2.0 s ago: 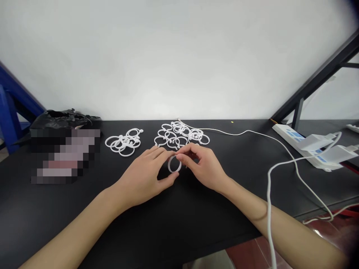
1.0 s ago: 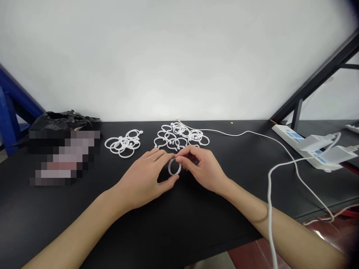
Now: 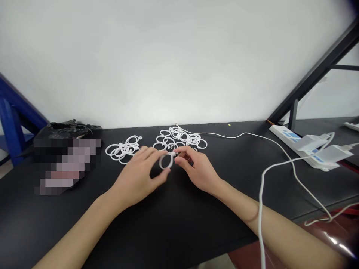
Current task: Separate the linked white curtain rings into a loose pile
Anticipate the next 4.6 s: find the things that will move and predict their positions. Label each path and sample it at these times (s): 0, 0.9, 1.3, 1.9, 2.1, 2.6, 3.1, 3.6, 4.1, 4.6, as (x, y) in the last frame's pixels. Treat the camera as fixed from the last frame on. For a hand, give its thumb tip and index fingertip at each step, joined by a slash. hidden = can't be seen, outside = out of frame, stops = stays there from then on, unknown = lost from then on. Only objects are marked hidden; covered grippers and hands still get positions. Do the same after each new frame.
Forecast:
white curtain ring: (166, 161) (148, 147) (148, 147) (148, 147) (148, 147) (148, 147) (148, 147) hidden hidden hidden
white curtain ring: hidden (171, 162) (168, 156) (165, 161) (165, 164) (164, 165) (166, 165) hidden hidden hidden
white curtain ring: hidden (173, 161) (175, 160) (180, 156) (176, 159) (172, 162) (175, 167) (164, 165) stops
white curtain ring: hidden hidden hidden hidden hidden hidden hidden (161, 148) (165, 148) (159, 158)
left hand: (166, 166)/(168, 155) (170, 166)/(171, 152) (168, 165)/(168, 162) (168, 163)/(165, 167) (172, 167)/(170, 150) (173, 168)/(172, 152) (178, 173)/(176, 160) (143, 153)/(147, 143) (156, 154)/(154, 139) (162, 159)/(163, 156)
right hand: (175, 157)/(173, 156) (180, 157)/(172, 156) (181, 157)/(176, 156) (190, 153)/(186, 152) (185, 158)/(181, 156) (183, 160)/(177, 158) (179, 160)/(181, 164) (167, 150)/(163, 149) (168, 145)/(168, 151) (159, 161)/(158, 150)

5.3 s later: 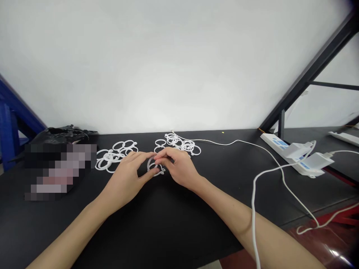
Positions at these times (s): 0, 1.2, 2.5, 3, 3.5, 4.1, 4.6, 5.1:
left hand: (158, 167)/(155, 156) (159, 170)/(156, 159) (155, 168)/(156, 157) (161, 170)/(158, 156) (163, 174)/(159, 164) (126, 146)/(118, 138) (156, 167)/(153, 149) (160, 172)/(161, 161)

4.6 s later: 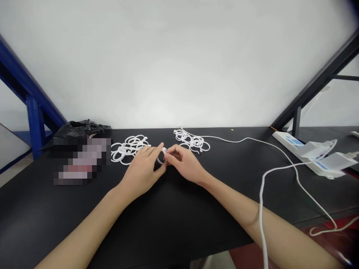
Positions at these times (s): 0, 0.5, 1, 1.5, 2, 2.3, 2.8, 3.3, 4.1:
white curtain ring: (162, 156) (168, 161) (159, 152) hidden hidden hidden hidden hidden hidden
white curtain ring: hidden hidden hidden (183, 148) (164, 156) (163, 157) (166, 163) hidden hidden
white curtain ring: hidden hidden hidden hidden hidden hidden hidden (194, 146) (165, 159)
left hand: (166, 161)/(163, 144) (171, 166)/(171, 157) (162, 157)/(160, 145) (136, 142)/(126, 135) (166, 163)/(165, 147) (167, 162)/(166, 150) (172, 167)/(169, 160) (133, 143)/(123, 133) (168, 165)/(166, 150)
right hand: (165, 156)/(165, 156) (168, 154)/(168, 158) (175, 143)/(174, 140) (182, 152)/(185, 151) (171, 156)/(165, 153) (170, 155)/(164, 150) (167, 156)/(168, 160) (190, 151)/(198, 144) (174, 161)/(169, 158)

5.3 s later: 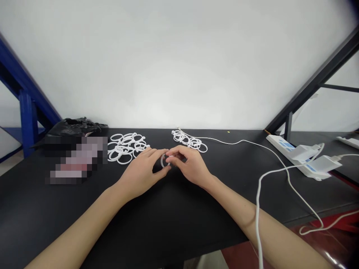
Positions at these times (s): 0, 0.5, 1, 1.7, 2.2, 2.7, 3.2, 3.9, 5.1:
white curtain ring: hidden (178, 143) (175, 152) (170, 157) (167, 163) (164, 157) hidden hidden hidden
white curtain ring: hidden hidden hidden hidden hidden hidden (175, 150) (165, 154) hidden
left hand: (170, 166)/(170, 154) (129, 143)/(123, 135) (159, 156)/(160, 147) (170, 166)/(171, 150) (172, 168)/(170, 159) (167, 160)/(167, 149) (131, 144)/(127, 133) (168, 159)/(166, 147) (139, 143)/(134, 136)
right hand: (166, 159)/(166, 156) (182, 147)/(182, 144) (177, 153)/(178, 152) (168, 158)/(165, 158) (170, 154)/(169, 155) (173, 148)/(171, 148) (179, 155)/(177, 150) (168, 157)/(167, 155) (183, 146)/(183, 146)

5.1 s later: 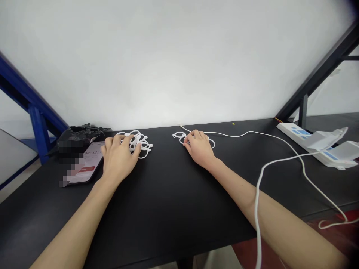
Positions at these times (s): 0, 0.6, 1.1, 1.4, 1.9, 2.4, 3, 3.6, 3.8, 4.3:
white curtain ring: hidden (166, 151) (160, 159) (158, 158) (161, 148) (163, 149) (164, 155) (167, 160) (167, 160) hidden
white curtain ring: hidden (170, 150) (166, 158) (167, 155) (164, 159) (174, 153) (171, 155) (170, 156) (170, 156) (173, 154)
left hand: (140, 144)/(135, 137) (164, 156)/(164, 147) (157, 154)/(156, 156) (157, 152)/(159, 148) (159, 149)/(156, 150) (167, 154)/(161, 155) (167, 162)/(166, 144) (172, 165)/(169, 152) (173, 165)/(170, 154) (137, 143)/(132, 134)
right hand: (185, 143)/(185, 143) (173, 154)/(173, 153) (169, 163)/(172, 162) (170, 161)/(172, 160) (167, 166)/(170, 164) (166, 159)/(168, 148) (176, 157)/(169, 154) (169, 154)/(170, 156) (169, 154)/(170, 158) (172, 160)/(175, 156)

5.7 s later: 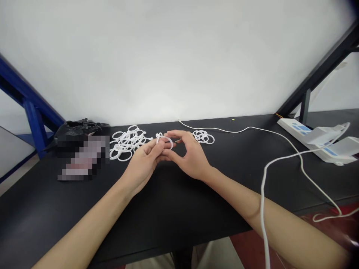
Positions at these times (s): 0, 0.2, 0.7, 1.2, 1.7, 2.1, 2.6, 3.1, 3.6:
white curtain ring: (166, 143) (161, 145) (164, 153) (166, 153) hidden hidden hidden hidden hidden
white curtain ring: hidden hidden hidden hidden (189, 139) (183, 141) (176, 145) (169, 152) (157, 147)
left hand: (165, 141)/(172, 142) (163, 144)/(167, 144) (173, 158)/(166, 148) (171, 156)/(167, 147) (131, 138)/(123, 128) (140, 143)/(135, 135) (149, 141)/(142, 128) (172, 158)/(170, 144) (159, 152)/(157, 139)
right hand: (164, 152)/(166, 135) (164, 154)/(163, 133) (168, 144)/(168, 148) (170, 143)/(168, 146) (189, 143)/(189, 142) (178, 141)/(183, 147) (171, 146)/(171, 136) (170, 143)/(167, 140) (173, 140)/(172, 135)

